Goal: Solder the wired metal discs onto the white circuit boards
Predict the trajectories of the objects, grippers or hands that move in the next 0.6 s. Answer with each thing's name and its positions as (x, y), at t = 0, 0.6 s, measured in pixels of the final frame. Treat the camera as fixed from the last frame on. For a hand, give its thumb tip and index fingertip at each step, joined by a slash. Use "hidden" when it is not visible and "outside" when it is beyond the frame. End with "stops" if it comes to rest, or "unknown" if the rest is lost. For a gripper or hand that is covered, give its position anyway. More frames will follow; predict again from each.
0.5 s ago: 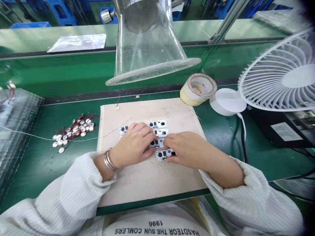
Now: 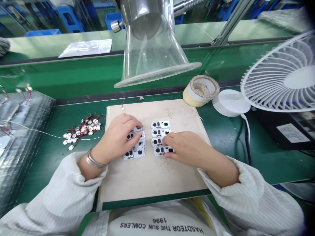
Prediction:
left hand: (142, 134)/(143, 128) (145, 162)/(147, 138)
right hand: (165, 157)/(167, 147) (160, 146)/(166, 143)

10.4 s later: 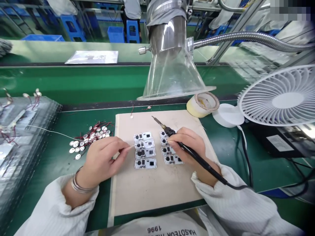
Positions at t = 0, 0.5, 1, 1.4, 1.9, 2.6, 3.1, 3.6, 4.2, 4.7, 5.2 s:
black soldering iron: (186, 148) (178, 151) (191, 141) (182, 132) (174, 133) (175, 136) (174, 136) (173, 140) stops
thin silver solder wire: (66, 136) (68, 137) (63, 140) (61, 145) (64, 141) stops
left hand: (129, 147)/(129, 151) (133, 151)/(133, 153) (120, 141)/(119, 144) (116, 145)/(113, 149) (116, 147)/(114, 153) stops
right hand: (169, 143)/(167, 144) (162, 145)/(159, 145) (172, 137)/(172, 130) (155, 131)/(158, 130) (154, 135)/(156, 131) (153, 138)/(154, 136) (152, 138)/(153, 136) stops

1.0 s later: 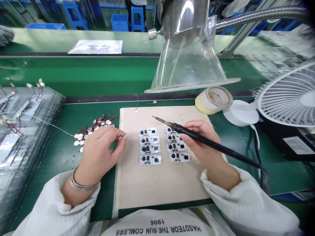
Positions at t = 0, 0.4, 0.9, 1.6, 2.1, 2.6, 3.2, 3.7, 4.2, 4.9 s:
black soldering iron: (202, 139) (195, 129) (184, 130) (185, 133) (184, 133) (182, 137) stops
left hand: (125, 135)/(124, 139) (120, 140)/(118, 144) (121, 142)/(118, 147) stops
right hand: (181, 134)/(181, 127) (163, 126)/(166, 125) (161, 131)/(163, 127) (159, 134)/(161, 132) (158, 134)/(160, 132) (157, 135)/(159, 134) stops

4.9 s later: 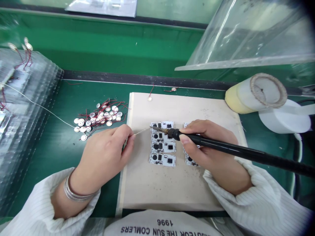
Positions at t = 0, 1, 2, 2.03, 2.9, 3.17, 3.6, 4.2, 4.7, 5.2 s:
black soldering iron: (224, 147) (247, 155) (234, 163) (235, 163) (237, 166) (236, 166) (234, 171) (250, 180) (243, 186) (241, 188)
thin silver solder wire: (63, 121) (59, 127) (62, 134) (62, 134) (62, 135) (63, 134) (63, 134) (61, 142) stops
left hand: (130, 136)/(127, 141) (129, 144)/(127, 149) (131, 150)/(129, 154) (132, 150)/(129, 154) (132, 148)/(129, 154) (132, 149)/(129, 154) (133, 148)/(130, 153) (126, 159)/(127, 159) (130, 166)/(130, 170) (131, 165)/(130, 170)
right hand: (180, 136)/(183, 135) (202, 144)/(207, 140) (183, 149)/(186, 148) (183, 149)/(186, 148) (185, 150)/(189, 149) (185, 149)/(188, 150) (182, 152)/(186, 153) (197, 161)/(202, 160) (187, 164)/(190, 166) (186, 165)/(188, 169)

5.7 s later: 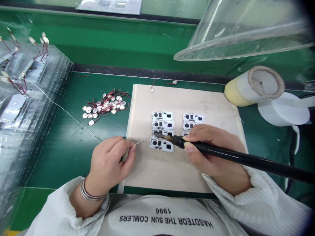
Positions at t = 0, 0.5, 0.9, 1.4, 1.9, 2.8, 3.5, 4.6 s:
black soldering iron: (230, 155) (226, 154) (225, 157) (191, 162) (215, 160) (177, 136) (229, 155) (218, 156)
thin silver solder wire: (75, 119) (75, 119) (76, 119) (68, 116) (77, 116) (57, 100) (75, 116) (80, 118)
left hand: (133, 146)/(132, 150) (134, 144)/(133, 149) (134, 145)/(134, 149) (135, 151)/(137, 154) (135, 140)/(134, 135) (128, 133)/(128, 139) (130, 138)/(128, 142) (133, 138)/(131, 141)
right hand: (183, 144)/(186, 143) (181, 142)/(182, 142) (181, 143)/(183, 145) (175, 146)/(165, 143) (194, 153)/(182, 140) (162, 134)/(159, 127) (187, 139)/(188, 138) (182, 141)/(182, 142)

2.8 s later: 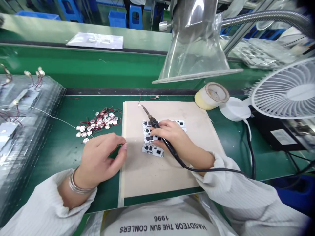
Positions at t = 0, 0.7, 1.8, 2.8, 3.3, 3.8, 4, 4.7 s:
black soldering iron: (165, 140) (199, 145) (192, 147) (195, 148) (197, 154) (196, 156) (196, 156) (198, 160)
thin silver solder wire: (64, 122) (75, 135) (79, 136) (79, 137) (76, 146) stops
left hand: (124, 143)/(124, 148) (126, 149)/(124, 152) (128, 148)/(127, 152) (125, 150)/(125, 153) (122, 166)/(126, 168) (124, 164)/(125, 167) stops
right hand: (153, 141)/(150, 135) (171, 140)/(172, 139) (168, 143)/(168, 143) (173, 144)/(173, 145) (171, 149)/(170, 153) (168, 150)/(168, 152) (168, 151)/(168, 152) (171, 153)/(170, 156)

